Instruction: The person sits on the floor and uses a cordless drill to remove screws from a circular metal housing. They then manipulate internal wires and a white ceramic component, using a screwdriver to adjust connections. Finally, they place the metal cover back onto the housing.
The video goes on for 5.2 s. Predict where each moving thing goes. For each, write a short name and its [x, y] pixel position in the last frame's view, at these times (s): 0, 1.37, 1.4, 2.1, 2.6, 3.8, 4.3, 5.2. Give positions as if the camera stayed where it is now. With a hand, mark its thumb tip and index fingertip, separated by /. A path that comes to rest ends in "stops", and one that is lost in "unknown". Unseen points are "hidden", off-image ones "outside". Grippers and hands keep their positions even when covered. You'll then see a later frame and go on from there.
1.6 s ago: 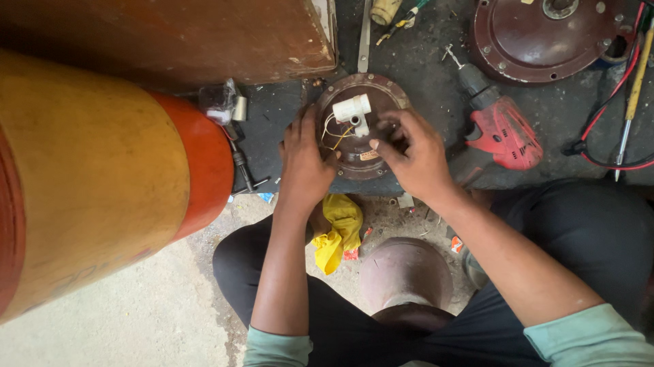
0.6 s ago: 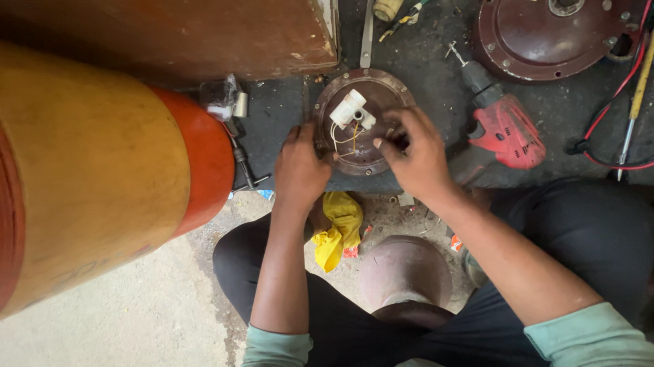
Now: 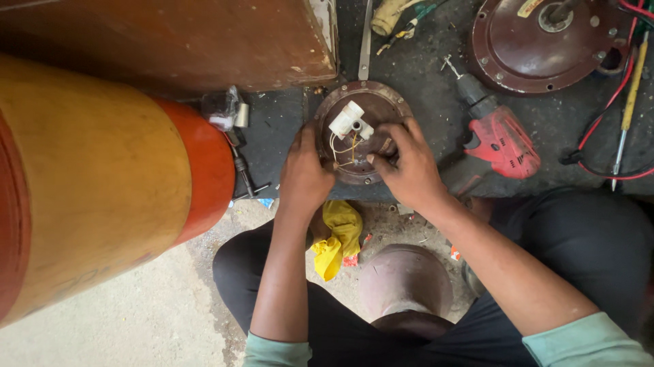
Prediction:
maroon fan motor housing with white capacitor: [363, 133] [362, 131] [363, 132] [363, 131] [362, 131] [363, 131] [363, 131] [368, 155]
left hand: [329, 162]/[311, 119] [366, 158]/[339, 104] [365, 159]/[339, 104] [368, 158]/[339, 103] [346, 161]/[336, 110] [343, 157]/[342, 150] [339, 160]/[339, 155] [344, 183]/[312, 168]
right hand: [372, 158]/[380, 128] [378, 156]/[381, 126] [377, 156]/[381, 126] [377, 156]/[381, 125] [373, 154]/[380, 126] [373, 154]/[381, 127] [372, 155]/[380, 129] [612, 99]/[637, 89]

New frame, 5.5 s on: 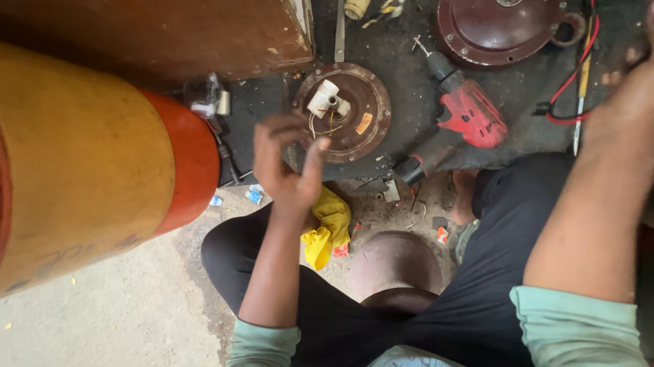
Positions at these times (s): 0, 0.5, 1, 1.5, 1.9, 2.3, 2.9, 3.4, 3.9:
red and black test lead cable with taped probes: [564, 90] [409, 187] [504, 250] [526, 200] [513, 203] [457, 259] [401, 251] [391, 294] [426, 232]
left hand: [330, 133]/[311, 132] [347, 18]/[390, 32] [500, 217]/[481, 220] [640, 11]/[603, 6] outside outside outside outside [187, 104]/[165, 91]
right hand: [602, 12]/[607, 13] [423, 256]/[438, 242] [631, 188]/[580, 192] outside/[610, 142] outside/[634, 159] [640, 155]/[593, 161] [631, 152]/[582, 159] [596, 157]/[555, 166] [591, 151]/[550, 157]

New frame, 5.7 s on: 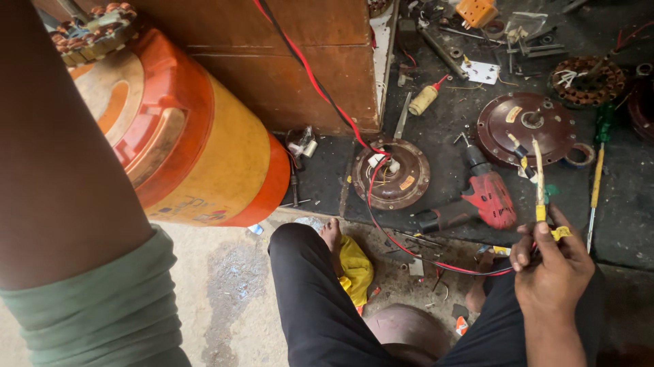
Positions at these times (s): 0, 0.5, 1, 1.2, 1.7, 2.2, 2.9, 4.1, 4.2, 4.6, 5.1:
red and black test lead cable with taped probes: [388, 236] [389, 236] [388, 252] [353, 229] [339, 202] [320, 202] [322, 194] stops
right hand: [543, 226]/[545, 207] [540, 225]/[543, 206] [494, 236]/[500, 215] [434, 242]/[434, 234] [431, 228]/[427, 220] [419, 238]/[410, 236] [420, 236]/[413, 236] [414, 236]/[406, 238] [413, 236]/[405, 239] [412, 239]/[406, 242] [409, 242]/[402, 245]

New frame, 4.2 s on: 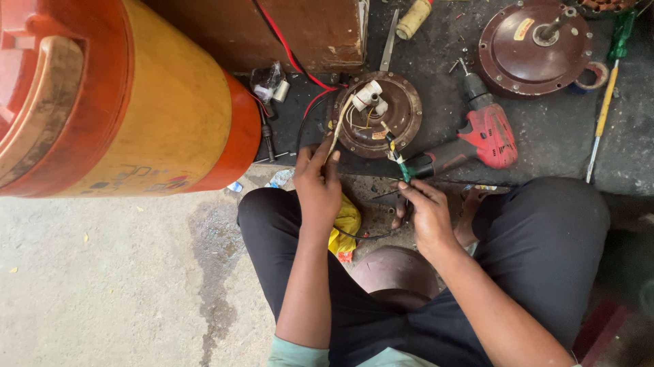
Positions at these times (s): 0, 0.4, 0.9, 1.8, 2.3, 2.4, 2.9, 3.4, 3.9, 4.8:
left hand: [335, 156]/[331, 136] [334, 156]/[331, 133] [335, 157]/[333, 134] [335, 156]/[333, 134] [330, 158]/[331, 131] [335, 157]/[335, 132] [341, 158]/[345, 138] stops
right hand: [403, 185]/[394, 188] [402, 188]/[395, 191] [398, 192]/[390, 196] [400, 194]/[393, 198] [412, 176]/[402, 168] [416, 173]/[410, 160] [422, 171]/[419, 159] [422, 172]/[418, 160] [421, 172]/[417, 158] [436, 150]/[441, 141]

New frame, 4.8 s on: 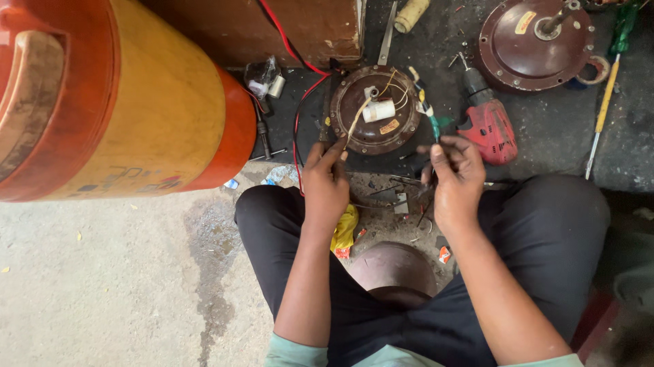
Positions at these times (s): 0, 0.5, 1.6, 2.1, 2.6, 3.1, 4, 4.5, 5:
left hand: [341, 157]/[345, 136] [342, 157]/[344, 137] [343, 155]/[345, 135] [338, 153]/[339, 134] [345, 168]/[348, 151] [347, 168]/[349, 154] [337, 166]/[339, 151] [338, 167]/[340, 151] [355, 186]/[360, 172]
right hand: [435, 148]/[440, 139] [431, 148]/[434, 130] [432, 147]/[435, 128] [434, 150]/[438, 132] [442, 162]/[448, 140] [440, 164]/[448, 144] [417, 163]/[420, 136] [416, 163]/[417, 134] [440, 166]/[454, 142]

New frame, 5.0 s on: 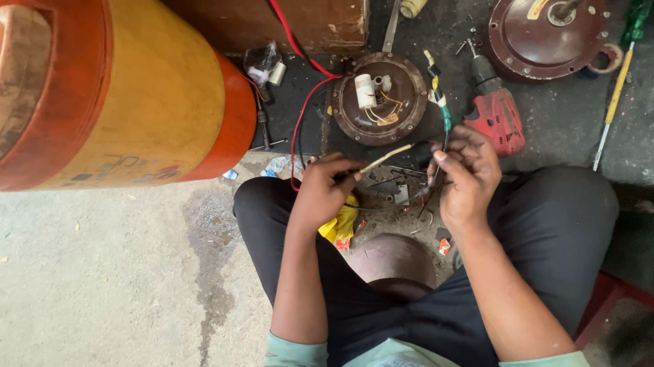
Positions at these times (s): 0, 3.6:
red and black test lead cable with taped probes: [295, 141] [341, 156]
left hand: [355, 176]/[360, 161] [118, 45]/outside
right hand: [442, 155]/[456, 130] [464, 163]/[452, 154]

